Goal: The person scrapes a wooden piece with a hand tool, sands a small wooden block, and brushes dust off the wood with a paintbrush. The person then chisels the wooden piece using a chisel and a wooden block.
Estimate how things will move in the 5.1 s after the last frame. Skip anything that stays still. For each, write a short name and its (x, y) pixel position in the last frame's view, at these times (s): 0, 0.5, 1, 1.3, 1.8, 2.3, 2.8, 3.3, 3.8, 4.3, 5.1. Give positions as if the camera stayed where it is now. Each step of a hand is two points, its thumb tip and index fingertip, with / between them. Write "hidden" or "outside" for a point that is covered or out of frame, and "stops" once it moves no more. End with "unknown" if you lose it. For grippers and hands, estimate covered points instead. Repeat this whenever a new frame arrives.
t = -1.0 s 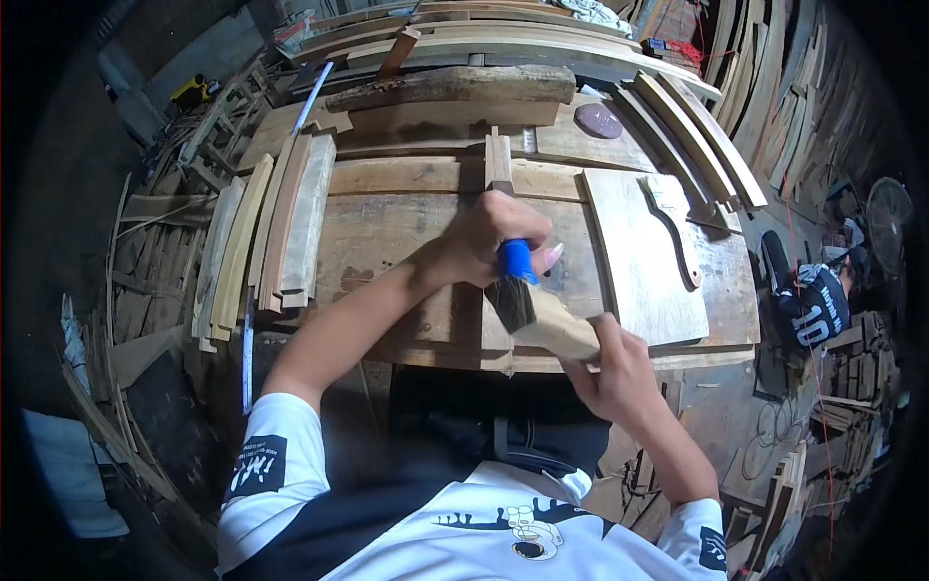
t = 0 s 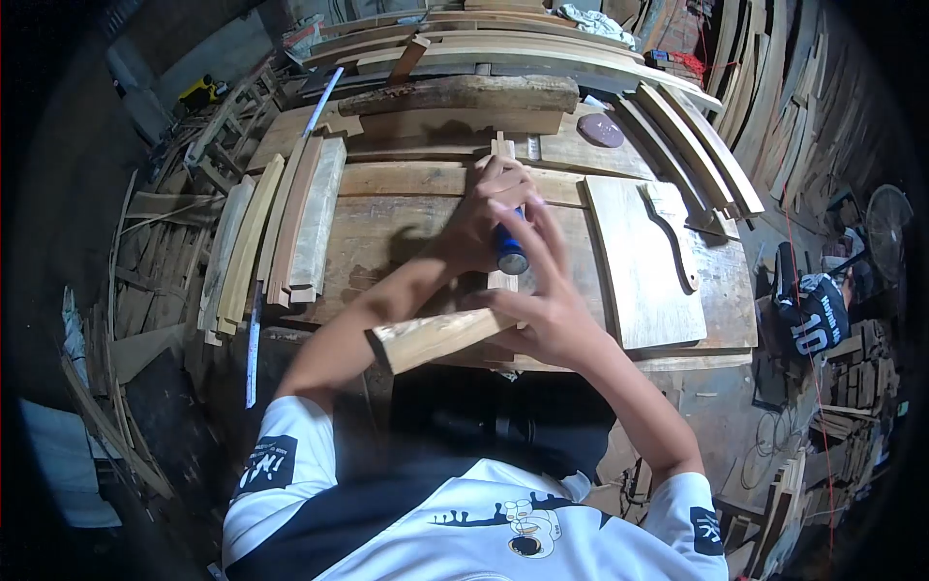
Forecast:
blue-handled chisel: (508, 232) (501, 222) (474, 228) (489, 226) (515, 240) (523, 262) (516, 252) (520, 235) (517, 225) (516, 209) (517, 194)
rough wooden mallet block: (443, 336) (424, 293) (399, 340) (369, 352) (440, 361) (508, 396) (489, 353) (495, 322) (496, 312) (499, 301) (508, 303)
left hand: (541, 221)/(526, 213) (515, 223)/(516, 180) (493, 324)/(502, 316) (458, 327)/(464, 298) (433, 379)/(425, 350) (483, 373)/(450, 355) (469, 354)/(443, 346) (471, 340)/(444, 332) (468, 318)/(439, 318) (475, 311)/(446, 307) (486, 308)/(459, 310)
right hand: (494, 326)/(490, 298) (471, 300)/(484, 266) (448, 324)/(452, 282) (477, 345)/(459, 257) (479, 276)/(496, 253) (481, 300)/(516, 280) (474, 289)/(505, 274) (482, 258)/(513, 255) (479, 244)/(507, 241) (479, 222)/(504, 218) (479, 217)/(507, 208)

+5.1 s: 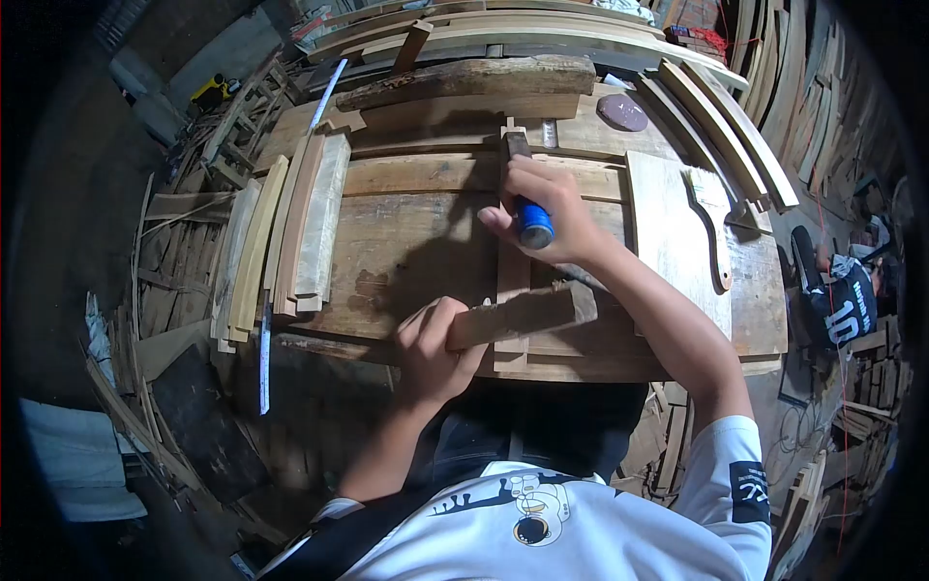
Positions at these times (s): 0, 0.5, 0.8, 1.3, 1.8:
blue-handled chisel: (525, 193) (528, 218) (525, 208) (528, 181) (537, 186)
rough wooden mallet block: (518, 315) (497, 310) (499, 334) (497, 271) (432, 238)
left hand: (493, 321)/(465, 323) (474, 326)/(443, 330) (478, 319)/(450, 318) (479, 304)/(458, 307) (436, 293)/(427, 303)
right hand: (483, 221)/(515, 210) (477, 251)/(512, 237) (481, 235)/(514, 222) (487, 218)/(510, 196) (502, 192)/(521, 193)

